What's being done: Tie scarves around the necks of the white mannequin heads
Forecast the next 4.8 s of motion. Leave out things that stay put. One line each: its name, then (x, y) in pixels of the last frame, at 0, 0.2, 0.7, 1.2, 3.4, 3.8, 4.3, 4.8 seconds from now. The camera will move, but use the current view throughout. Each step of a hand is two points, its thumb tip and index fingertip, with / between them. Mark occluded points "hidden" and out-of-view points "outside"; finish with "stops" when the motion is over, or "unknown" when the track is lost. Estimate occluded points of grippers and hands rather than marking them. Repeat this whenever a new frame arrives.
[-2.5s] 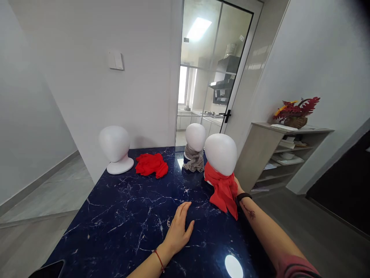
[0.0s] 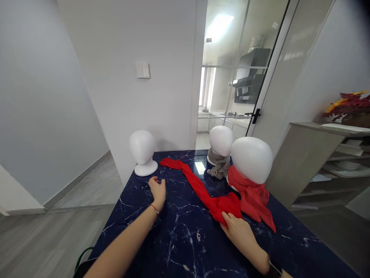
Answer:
white mannequin head: (143, 151) (142, 149) (142, 149) (173, 164) (176, 195) stops
bright red scarf: (209, 199) (210, 201) (207, 196) (217, 202) outside outside outside (189, 211)
left hand: (162, 180)/(158, 178) (151, 171)/(139, 169) (151, 162)/(140, 161) (183, 185)/(166, 177) (126, 271)/(133, 257) outside/(174, 251) (157, 213)/(175, 245) (114, 178)/(106, 196)
right hand: (222, 220)/(221, 217) (224, 222)/(224, 221) (223, 217)/(222, 216) (223, 216)/(223, 210) (245, 245)/(234, 234) (223, 259)/(211, 248) (211, 251)/(193, 224) (246, 192)/(243, 189)

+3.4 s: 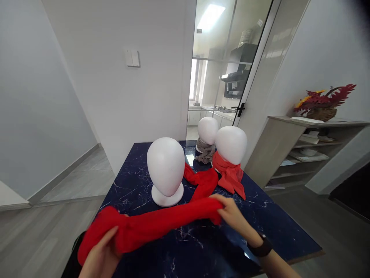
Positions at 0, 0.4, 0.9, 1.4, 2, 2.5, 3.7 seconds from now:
bright red scarf: (173, 216) (199, 211) (172, 185) (173, 159) (181, 140) (189, 188) (170, 212)
left hand: (125, 227)/(130, 219) (167, 238)/(163, 207) (149, 174)/(163, 194) (112, 151)/(108, 160) (131, 146)/(134, 141) (152, 191)/(155, 187) (169, 201)/(176, 194)
right hand: (218, 204)/(211, 197) (198, 206)/(190, 200) (188, 196)/(177, 184) (217, 160)/(216, 160) (188, 137)/(188, 136) (182, 183)/(182, 184) (181, 196)/(182, 201)

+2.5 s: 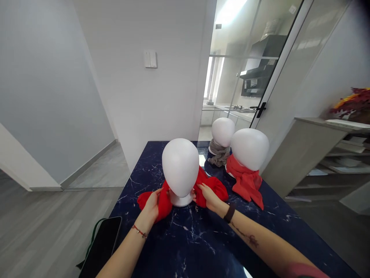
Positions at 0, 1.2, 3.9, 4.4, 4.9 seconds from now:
bright red scarf: (202, 190) (183, 211) (207, 223) (169, 179) (180, 214)
left hand: (166, 189)/(168, 186) (181, 200)/(188, 194) (176, 197)/(184, 195) (178, 198)/(187, 200) (180, 198)/(187, 201)
right hand: (195, 184)/(194, 185) (194, 198)/(195, 202) unknown

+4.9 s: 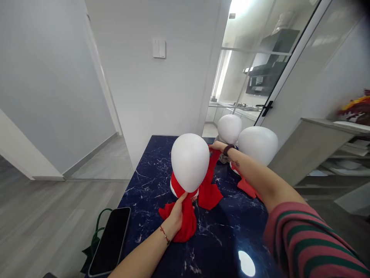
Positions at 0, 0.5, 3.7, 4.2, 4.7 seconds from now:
bright red scarf: (188, 207) (197, 202) (177, 189) (186, 208) (196, 208)
right hand: (202, 147)/(207, 150) (239, 237)/(230, 237) (164, 122)/(165, 123) (210, 143)/(209, 146) (204, 228)/(198, 228)

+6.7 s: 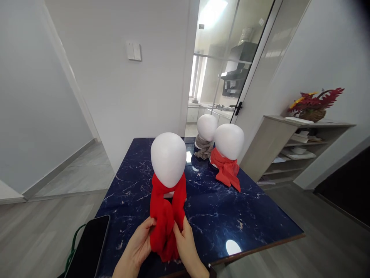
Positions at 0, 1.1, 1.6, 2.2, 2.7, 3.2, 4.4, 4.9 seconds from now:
bright red scarf: (168, 210) (169, 204) (171, 201) (171, 200) (172, 199) (171, 198) stops
left hand: (160, 224)/(165, 208) (171, 210)/(172, 205) (165, 206)/(162, 197) (160, 206)/(167, 195) (163, 205)/(169, 197) (165, 208)/(167, 192) (170, 200)/(171, 190) (169, 208)/(176, 197)
right hand: (173, 219)/(171, 208) (175, 209)/(172, 204) (182, 211)/(179, 206) (182, 219)/(179, 222) (175, 205)/(169, 201) (174, 197)/(171, 192) (180, 184)/(175, 187) (180, 184)/(179, 191)

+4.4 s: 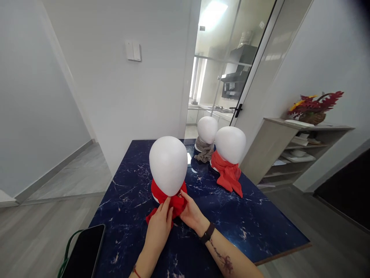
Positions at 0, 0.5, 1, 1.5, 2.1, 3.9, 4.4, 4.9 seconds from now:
white mannequin head: (168, 166) (168, 166) (168, 166) (168, 166) (168, 166) (175, 159) (279, 185) (296, 186)
bright red scarf: (173, 203) (172, 203) (174, 202) (171, 199) (174, 211) (176, 209) (254, 232) (289, 229)
left hand: (170, 208)/(171, 196) (169, 216)/(176, 204) (171, 218)/(178, 210) (158, 212)/(166, 211) (168, 209)/(167, 209) (164, 198)/(159, 181) (234, 235)/(222, 200) (188, 202)/(192, 190)
right hand: (180, 191)/(175, 193) (181, 191)/(179, 197) (184, 211)/(185, 193) (190, 177)/(190, 181) (183, 218)/(178, 212) (180, 199)/(184, 177) unknown

